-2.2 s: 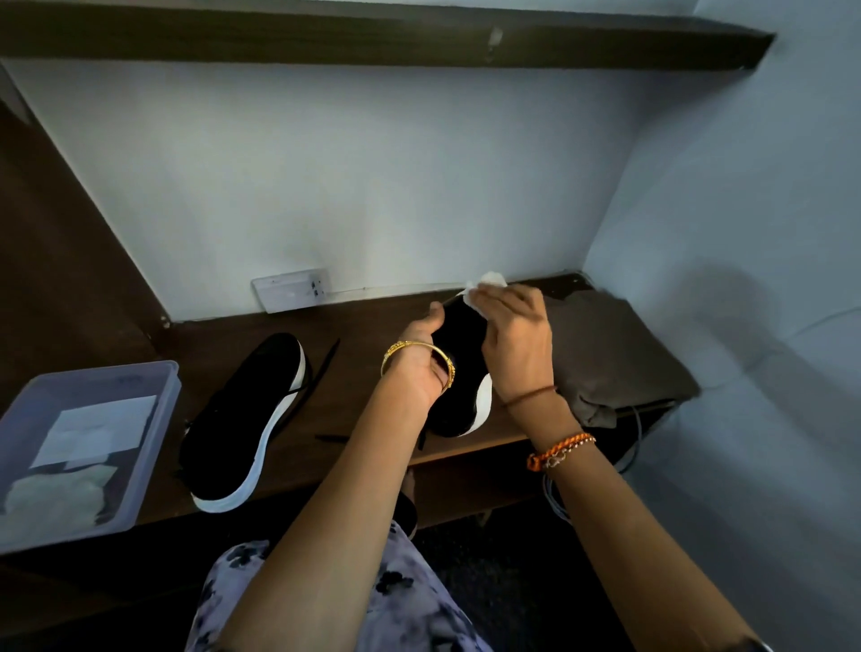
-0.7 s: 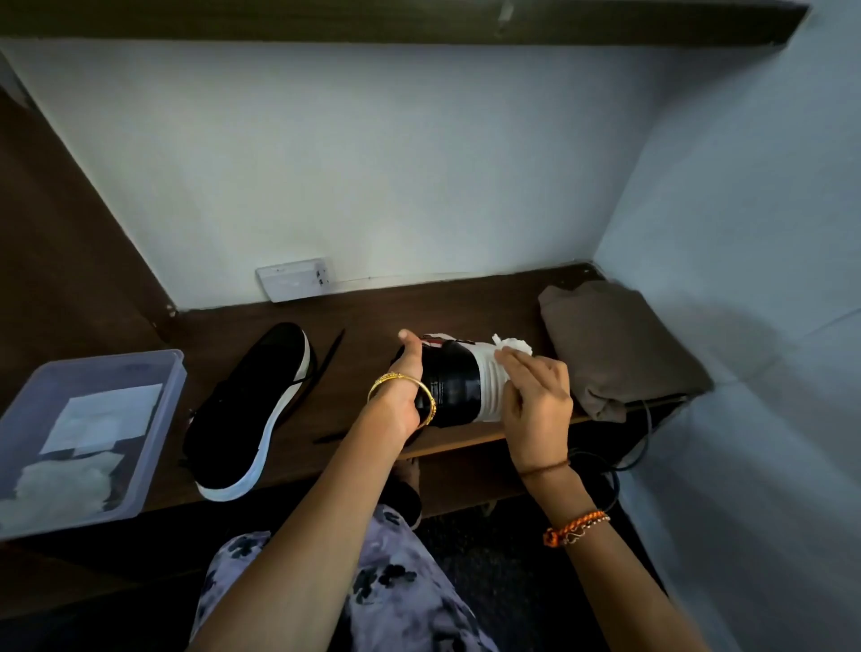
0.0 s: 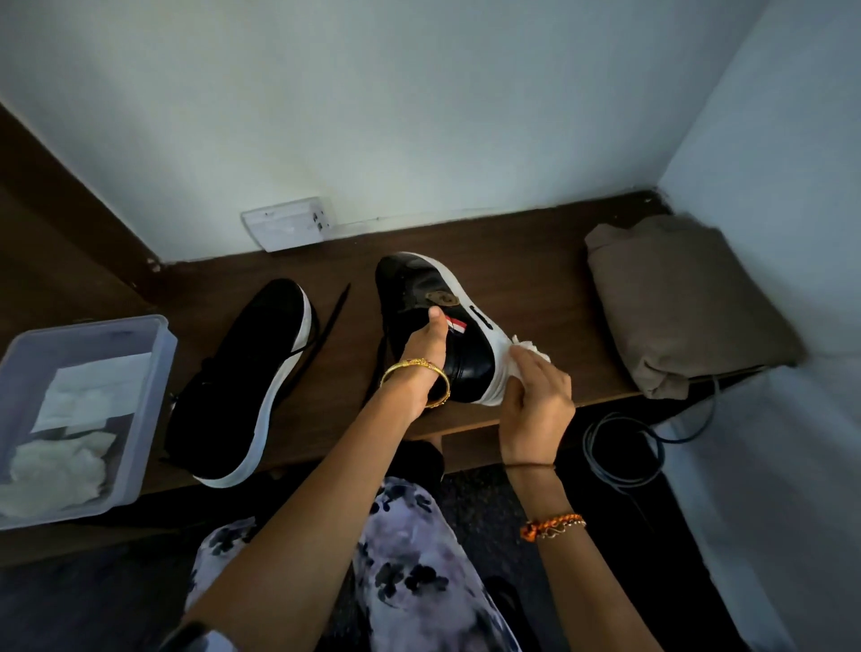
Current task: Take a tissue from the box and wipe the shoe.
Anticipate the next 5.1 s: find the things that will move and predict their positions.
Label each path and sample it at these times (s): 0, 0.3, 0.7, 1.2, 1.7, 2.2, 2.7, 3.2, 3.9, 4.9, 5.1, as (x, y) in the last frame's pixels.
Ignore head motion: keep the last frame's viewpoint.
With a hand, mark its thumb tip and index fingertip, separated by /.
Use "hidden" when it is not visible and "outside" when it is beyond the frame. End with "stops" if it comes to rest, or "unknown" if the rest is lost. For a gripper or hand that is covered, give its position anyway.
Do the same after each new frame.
black sneaker with white sole: (439, 327) (431, 322) (437, 319) (430, 334) (430, 336) (428, 336) (437, 341) (432, 342) (428, 338) (430, 345) (429, 346)
crumpled white tissue: (526, 352) (486, 381) (485, 364) (471, 372) (473, 380) (458, 361) (470, 385) (446, 314) (442, 310) (428, 326) (419, 331)
left hand: (437, 308)/(437, 328) (451, 333)/(455, 352) (473, 326)/(475, 345) (462, 345)/(459, 371) (459, 338)/(456, 373) (452, 340)/(444, 344) (433, 327)/(458, 354) (427, 324)/(460, 351) (419, 318)/(461, 337) (394, 345)/(432, 338) (394, 344)/(436, 337)
right hand: (511, 374)/(504, 350) (490, 373)/(486, 353) (493, 373)/(484, 343) (475, 379)/(472, 360) (475, 383)/(474, 362) (470, 373)/(463, 352) (470, 386)/(465, 377) (453, 311)/(444, 305) (450, 307)/(444, 299) (436, 328)/(417, 322) (429, 325)/(410, 322)

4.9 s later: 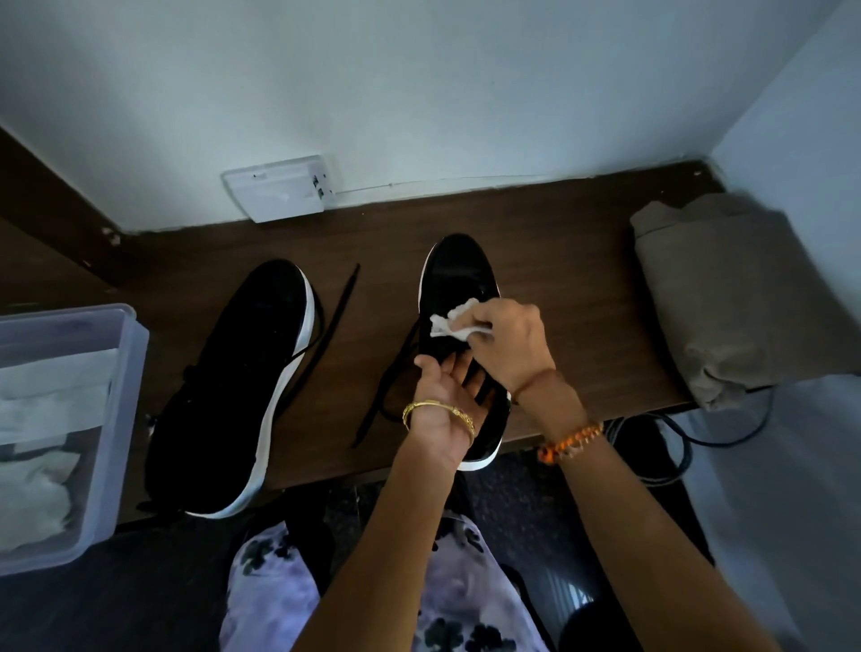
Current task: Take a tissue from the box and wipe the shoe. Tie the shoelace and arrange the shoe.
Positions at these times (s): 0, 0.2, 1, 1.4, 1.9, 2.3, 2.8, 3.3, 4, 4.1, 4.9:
black sneaker with white sole: (231, 390) (231, 390) (231, 390) (231, 390) (231, 390) (231, 390) (249, 385) (301, 403) (304, 415) (301, 416) (291, 438)
crumpled white tissue: (455, 321) (444, 327) (504, 393) (597, 342) (602, 354) (614, 367) stops
left hand: (424, 351)/(465, 339) (425, 350)/(469, 339) (425, 346)/(462, 341) (451, 346)/(469, 351) (430, 398)/(429, 379) (263, 407)/(271, 388) (167, 376)/(186, 398) (268, 401)/(256, 388) (273, 397)/(274, 398) (266, 385)/(275, 394) (244, 333)/(276, 318)
right hand: (476, 333)/(452, 324) (468, 329)/(444, 324) (535, 397)/(511, 385) (613, 374)/(611, 342) (608, 396)/(599, 347) (324, 450)/(308, 376) (210, 398)/(248, 359) (292, 414)/(291, 375) (307, 414)/(285, 374) (304, 405)/(288, 372) (239, 400)/(243, 421)

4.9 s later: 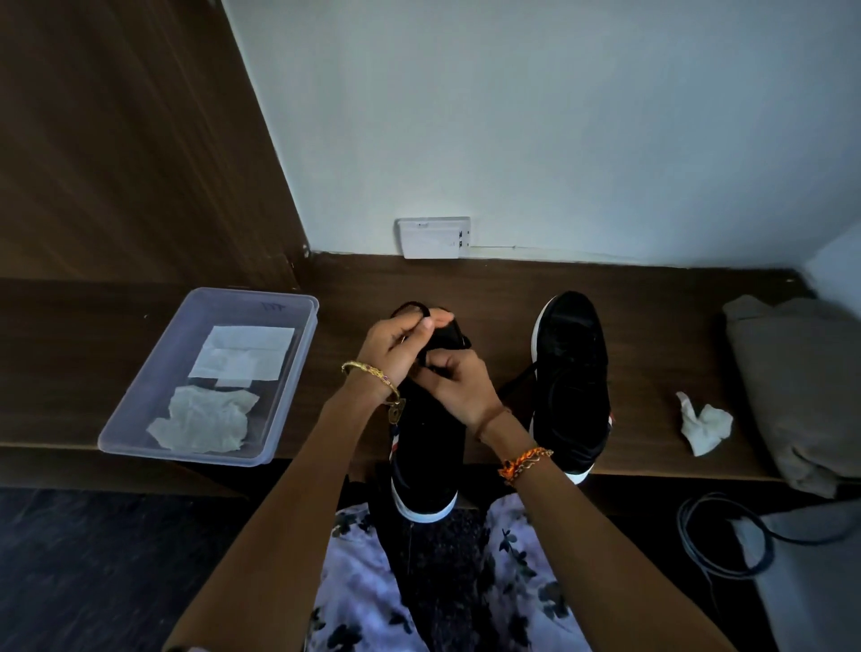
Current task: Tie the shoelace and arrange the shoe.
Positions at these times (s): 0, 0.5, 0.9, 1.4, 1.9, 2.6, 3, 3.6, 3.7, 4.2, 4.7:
black sneaker with white sole: (428, 414) (428, 413) (428, 415) (429, 414) (428, 415) (430, 416) (429, 418) (429, 421) (428, 422) (432, 434) (434, 441)
left hand: (440, 318)/(453, 316) (459, 357)/(436, 373) (445, 374)/(444, 360) (438, 349)/(432, 346) (436, 336)/(433, 312) (436, 330)/(460, 298) (445, 323)/(450, 345) (430, 318)/(420, 333) (427, 320)/(420, 336) (441, 337)/(436, 366) (433, 323)/(437, 361)
right hand: (413, 368)/(415, 383) (449, 330)/(443, 343) (449, 322)/(447, 337) (450, 304)/(447, 307) (449, 298)/(435, 324) (482, 281)/(474, 354) (470, 295)/(444, 340) (443, 332)/(444, 327) (449, 330)/(445, 326) (447, 354)/(451, 364) (430, 379)/(434, 379)

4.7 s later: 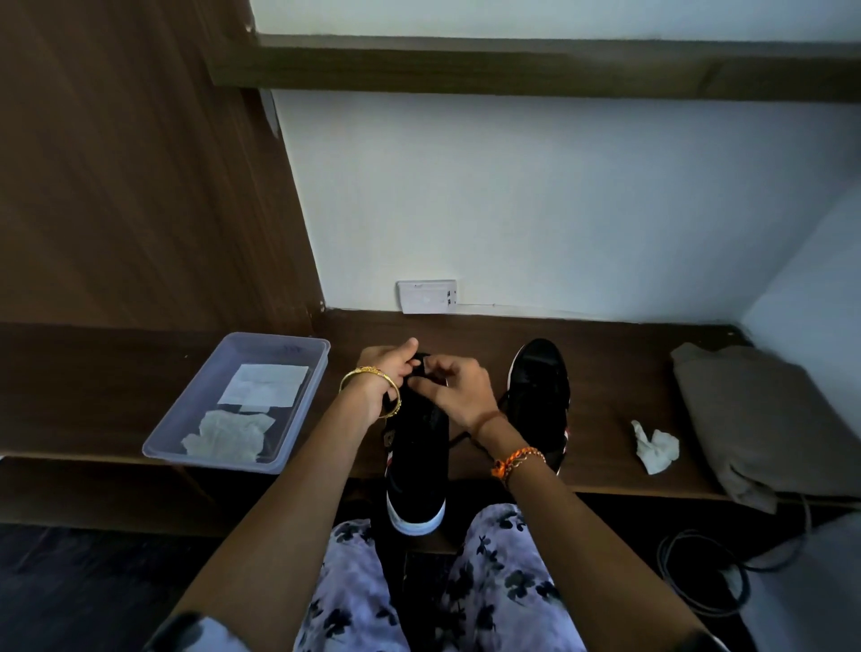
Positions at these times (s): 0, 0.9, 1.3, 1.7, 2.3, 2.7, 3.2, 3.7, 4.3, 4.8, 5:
left hand: (416, 341)/(416, 365) (414, 331)/(408, 337) (402, 338)/(396, 365) (394, 329)/(404, 351) (415, 323)/(414, 350) (417, 355)/(389, 375) (369, 408)/(370, 401) (409, 431)/(408, 419) (411, 435)/(406, 424) (356, 419)/(357, 417) (380, 433)/(387, 415)
right hand: (412, 380)/(415, 382) (431, 350)/(423, 358) (440, 379)/(456, 359) (503, 290)/(467, 290) (419, 366)/(425, 373) (472, 358)/(467, 357) (491, 403)/(472, 386) (461, 402)/(444, 403) (489, 397)/(466, 402) (493, 415)/(487, 414) (467, 425)/(454, 415)

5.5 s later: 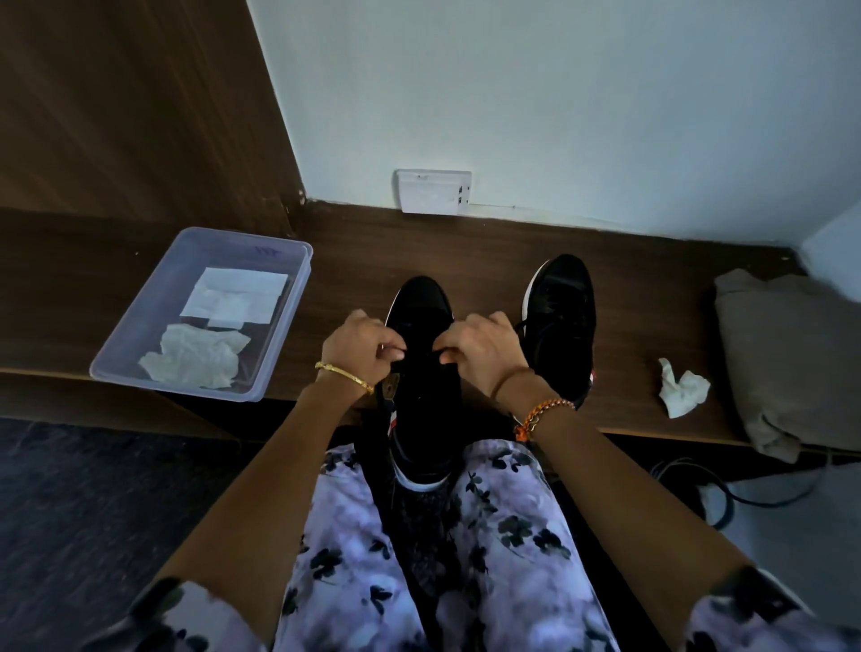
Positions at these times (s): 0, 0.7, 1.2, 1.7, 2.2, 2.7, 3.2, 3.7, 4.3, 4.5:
left hand: (395, 349)/(400, 343) (365, 360)/(370, 353) (387, 318)/(398, 330) (411, 336)/(424, 329) (410, 341)/(422, 333) (414, 334)/(416, 330) (415, 337)/(416, 332) (417, 335)/(421, 335) (419, 351)/(415, 329) (422, 350)/(423, 322)
right hand: (444, 346)/(428, 338) (465, 356)/(460, 360) (468, 311)/(467, 323) (430, 336)/(420, 329) (424, 342)/(432, 331) (426, 344)/(416, 335) (428, 336)/(428, 335) (438, 334)/(437, 335) stops

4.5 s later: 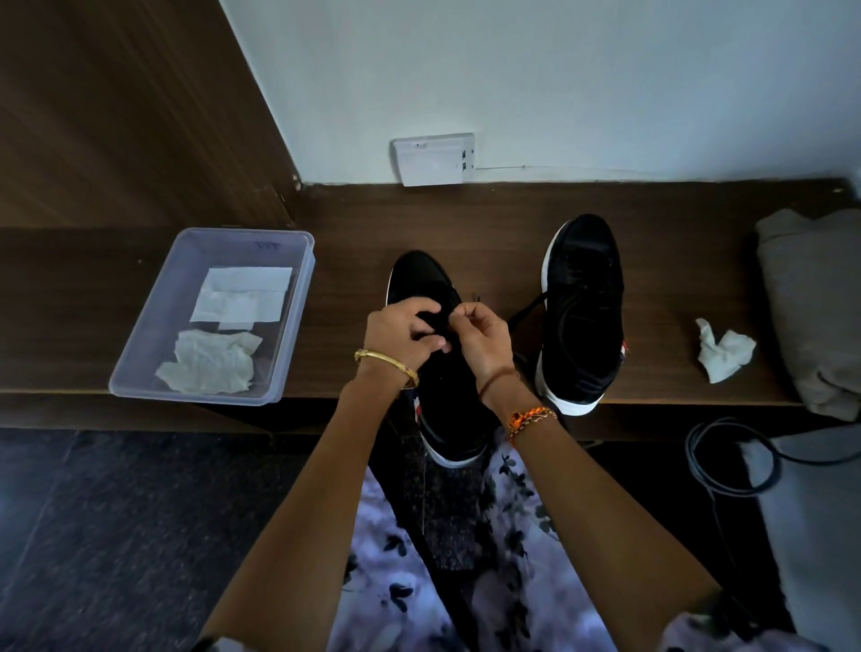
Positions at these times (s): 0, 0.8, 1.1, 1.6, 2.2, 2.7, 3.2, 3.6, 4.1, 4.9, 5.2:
black sneaker with white sole: (437, 362) (438, 360) (437, 361) (424, 355) (425, 353) (423, 356) (393, 318) stops
left hand: (437, 338)/(436, 308) (420, 331)/(439, 335) (421, 340)/(435, 324) (395, 325)/(392, 321) (382, 333)/(374, 334) (416, 381)/(388, 377) (366, 341)/(353, 324) (375, 342)/(361, 312) (514, 336)/(501, 297) (572, 295)/(563, 283) (579, 286)/(570, 303)
right hand: (450, 318)/(446, 324) (440, 343)/(428, 326) (430, 343)/(427, 319) (443, 320)/(435, 326) (474, 332)/(462, 351) (431, 389)/(455, 362) (408, 352)/(416, 312) (412, 366)/(423, 339) (570, 353)/(562, 332) (597, 303)/(595, 288) (622, 296)/(615, 290)

